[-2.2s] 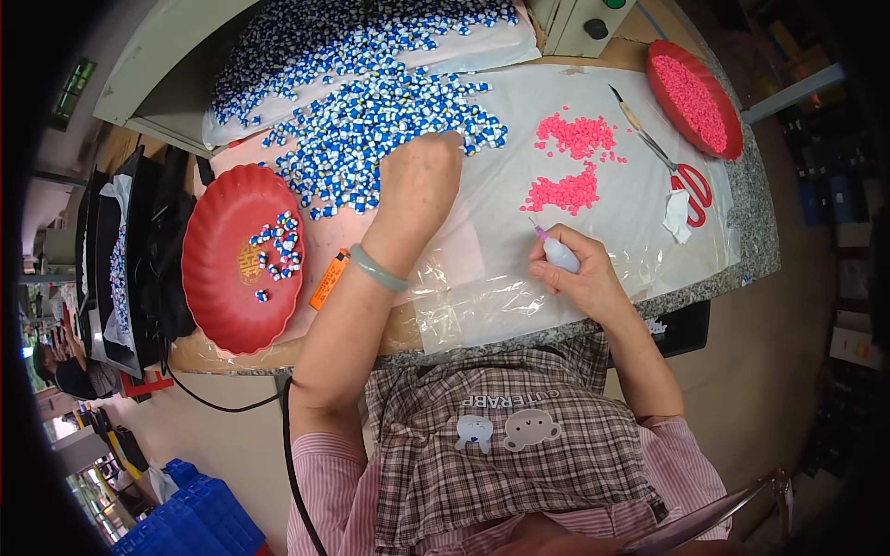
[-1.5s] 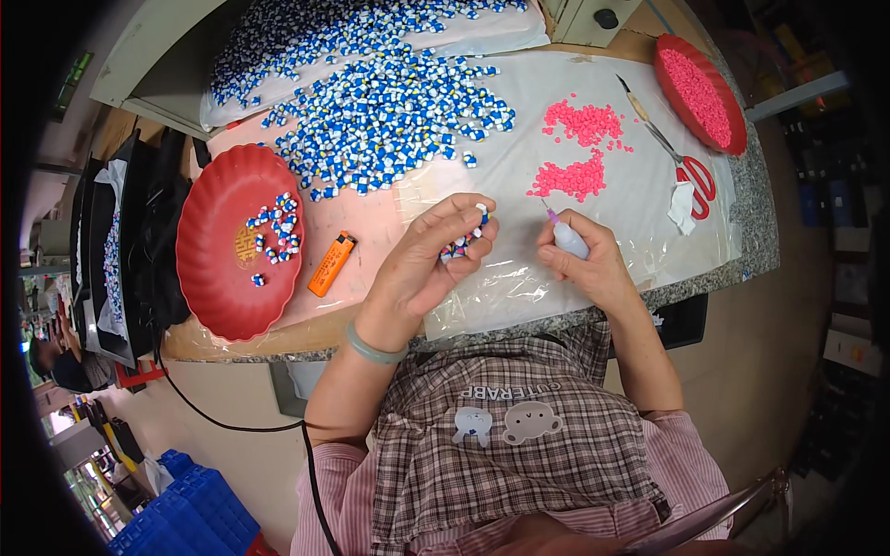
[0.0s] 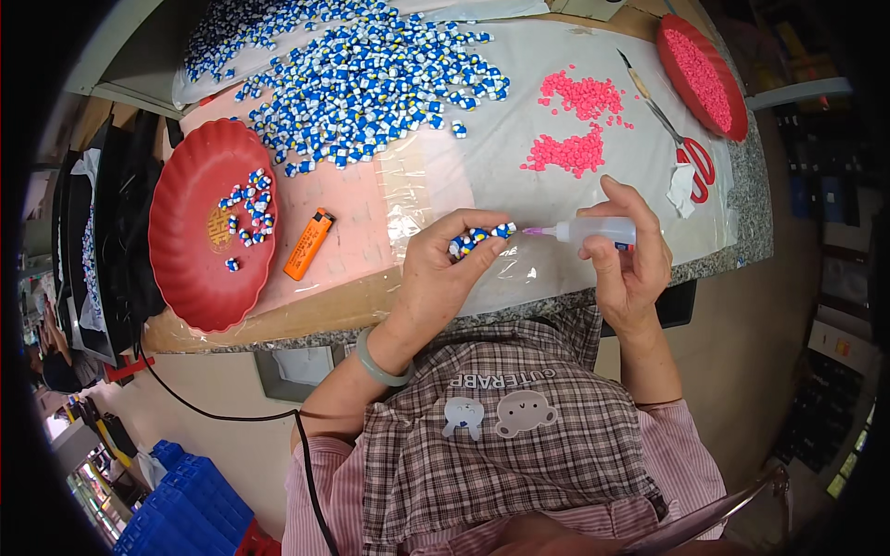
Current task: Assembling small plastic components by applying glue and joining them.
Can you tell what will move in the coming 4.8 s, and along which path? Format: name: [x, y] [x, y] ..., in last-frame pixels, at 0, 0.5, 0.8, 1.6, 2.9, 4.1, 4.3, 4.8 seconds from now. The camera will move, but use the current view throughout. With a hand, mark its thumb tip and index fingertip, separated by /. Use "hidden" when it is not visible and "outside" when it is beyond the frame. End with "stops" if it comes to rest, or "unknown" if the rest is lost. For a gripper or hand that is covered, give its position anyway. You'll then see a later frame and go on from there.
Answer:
glue bottle with purple nozzle: [598, 231] [590, 235] [585, 237] [607, 190] [577, 202] [547, 228] [552, 219] [567, 211]
handful of blue-and-white plastic pieces: [474, 239] [476, 239] [475, 240] [474, 239] [478, 240] [493, 253] [491, 252] [452, 241]
left hand: [500, 241]/[503, 219] [502, 242]/[504, 222] [503, 242]/[505, 221] [501, 240]/[505, 218] [502, 242]/[507, 222] [507, 252]/[514, 232] [508, 252]/[512, 233] [452, 191]/[466, 210]
right hand: [580, 236]/[604, 185] [568, 245]/[595, 189] [568, 244]/[596, 185] [580, 195]/[589, 171] [543, 215]/[552, 211] [523, 246]/[533, 216] [520, 244]/[533, 211] [533, 223]/[539, 208]

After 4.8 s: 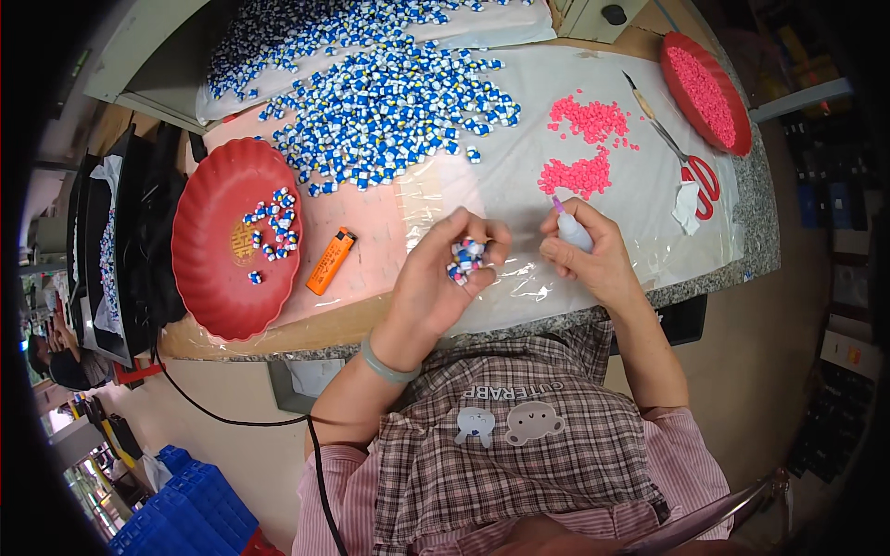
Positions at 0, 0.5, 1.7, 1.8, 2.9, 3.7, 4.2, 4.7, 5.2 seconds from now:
glue bottle with purple nozzle: [573, 231] [576, 231] [612, 220] [614, 219] [600, 247] [616, 240] [619, 209] [597, 199] [594, 225]
blue-and-white plastic piece: [473, 154] [473, 156] [508, 243] [508, 243] [515, 249] stops
left hand: [465, 213]/[479, 232] [473, 165]/[471, 145] [496, 235]/[512, 227] [496, 236]/[512, 227] [509, 259]/[512, 240] stops
right hand: [541, 243]/[548, 228] [546, 242]/[553, 234] [597, 220]/[606, 191] [599, 220]/[609, 190] [585, 248]/[601, 203] [596, 241]/[613, 209] [600, 208]/[609, 193] [591, 198]/[595, 190] [562, 237]/[563, 239]

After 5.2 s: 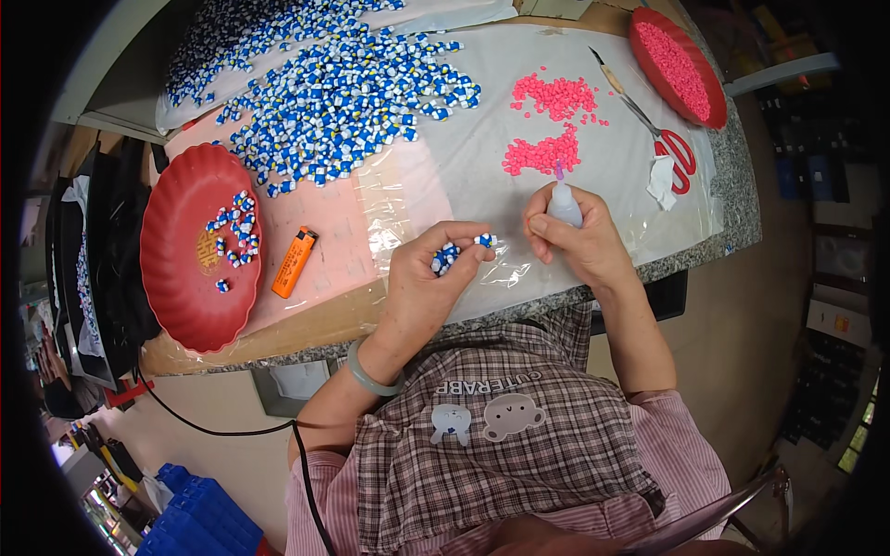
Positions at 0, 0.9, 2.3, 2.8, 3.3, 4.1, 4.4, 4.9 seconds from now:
glue bottle with purple nozzle: [565, 206] [537, 236] [556, 215] [553, 215] [556, 217] [566, 232] stops
handful of blue-and-white plastic pieces: [445, 257] [463, 268] [391, 185] [404, 210] [417, 236] [443, 254] stops
blue-and-white plastic piece: [410, 135] [410, 135] [410, 135] [404, 140] [461, 224] [481, 238] stops
left hand: [479, 250]/[483, 229] [488, 259]/[493, 241] [422, 161]/[435, 164] [413, 144]/[406, 130] [453, 223]/[462, 206] [476, 249]/[475, 229] stops
right hand: [531, 220]/[533, 222] [505, 254]/[511, 236] [526, 227]/[526, 215] [523, 227]/[523, 215] [548, 217]/[543, 195] [557, 234]/[569, 188] [547, 242]/[565, 192] [547, 245]/[567, 198]

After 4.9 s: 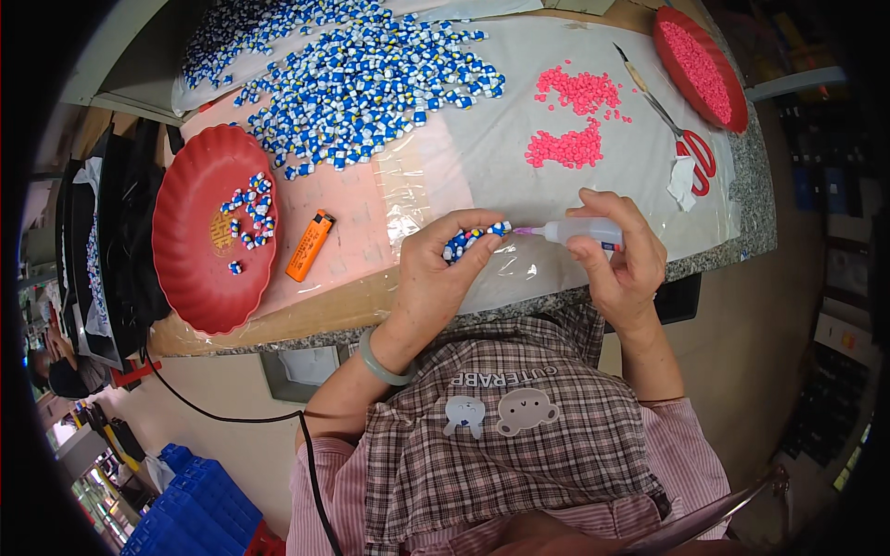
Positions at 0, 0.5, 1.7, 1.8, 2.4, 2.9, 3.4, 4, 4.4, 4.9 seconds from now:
glue bottle with purple nozzle: [584, 232] [632, 190] [593, 194] [569, 213] [546, 221] [548, 222] [545, 239] [575, 215] stops
handful of blue-and-white plastic pieces: [462, 243] [459, 243] [463, 247] [464, 248] [468, 250] [471, 252] [466, 249] [426, 267] [230, 242] hidden
blue-and-white plastic piece: [501, 228] [497, 231] [500, 233] [501, 233] [501, 235] [502, 235] [496, 232] [456, 233] hidden hidden
left hand: [495, 238]/[494, 219] [492, 241]/[492, 221] [494, 243]/[494, 224] [495, 244]/[496, 224] [499, 247]/[495, 229] [499, 247]/[497, 228] [494, 241]/[496, 222] [439, 227]/[462, 215] [208, 215]/[229, 210] [251, 177]/[230, 163]
right hand: [567, 239]/[589, 192] [603, 189]/[615, 170] [561, 199]/[565, 201] [537, 223]/[541, 224] [512, 233]/[516, 233] [511, 233]/[517, 235] [510, 231]/[519, 232] [541, 211]/[545, 211] [543, 202]/[547, 205] [538, 210]/[540, 209]

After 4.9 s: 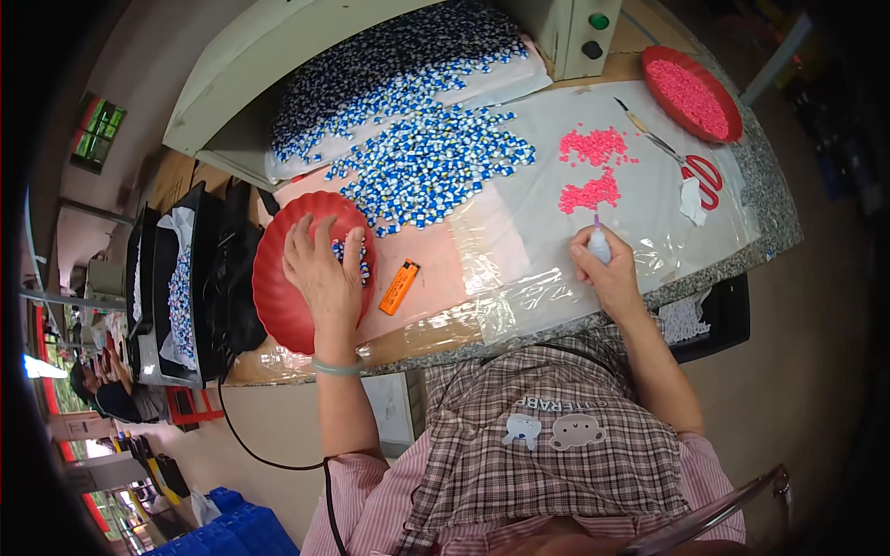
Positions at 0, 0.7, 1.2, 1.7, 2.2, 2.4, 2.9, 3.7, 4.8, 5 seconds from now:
glue bottle with purple nozzle: [599, 245] [590, 258] [590, 261] [600, 254] [627, 261] [630, 256] [621, 273] [612, 276] [626, 208] [623, 207]
blue-and-white plastic piece: hidden hidden [547, 200] [534, 207] [551, 271] [554, 275] stops
left hand: [352, 231]/[333, 221] [509, 160]/[508, 137] [532, 198]/[540, 188] [532, 217]/[536, 204] [544, 275]/[547, 260] [549, 281]/[550, 264] [553, 285]/[553, 269] stops
right hand: [573, 246]/[575, 245] [563, 261]/[568, 260] [563, 265]/[567, 261] [577, 258]/[580, 245] [614, 265]/[621, 243] [612, 265]/[627, 234] [608, 277]/[625, 238] [598, 284]/[616, 244] [619, 208]/[624, 199] [618, 208]/[621, 198]

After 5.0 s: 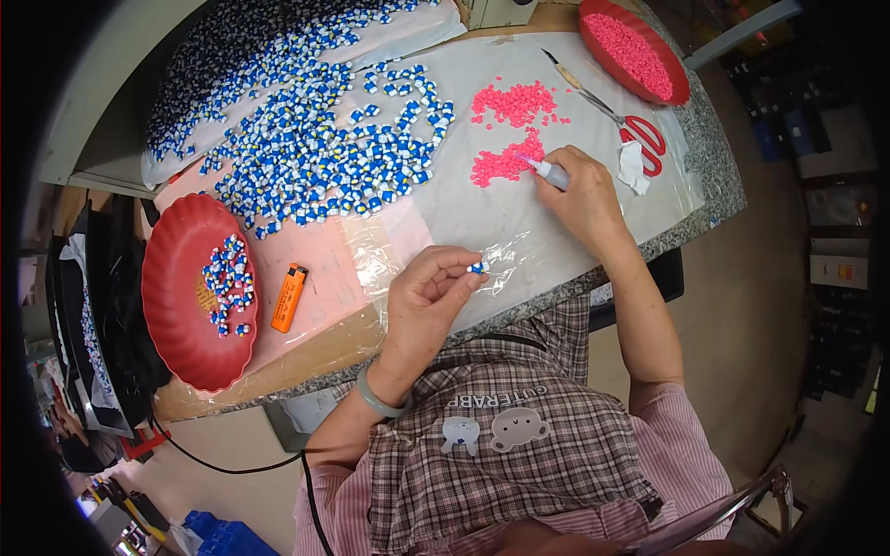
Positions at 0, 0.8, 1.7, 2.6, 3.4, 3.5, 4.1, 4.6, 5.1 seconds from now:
glue bottle with purple nozzle: [552, 175] [528, 263] [537, 243] [545, 241] [558, 255] [558, 256] [553, 261] [577, 216] [537, 181]
blue-and-white plastic piece: [477, 268] [486, 275] hidden hidden [441, 283] stops
blue-and-white plastic piece: hidden hidden hidden [452, 231] [474, 262] stops
left hand: [473, 278]/[473, 257] [481, 282]/[483, 267] [436, 231]/[445, 218] [440, 225]/[454, 222] [474, 270]/[475, 251] stops
right hand: [546, 176]/[550, 164] [499, 278]/[508, 260] [504, 256]/[512, 242] [530, 247]/[530, 229] [550, 254]/[561, 212] [547, 258]/[559, 216] [534, 268]/[554, 224] [557, 224]/[571, 204] [530, 181]/[534, 169]

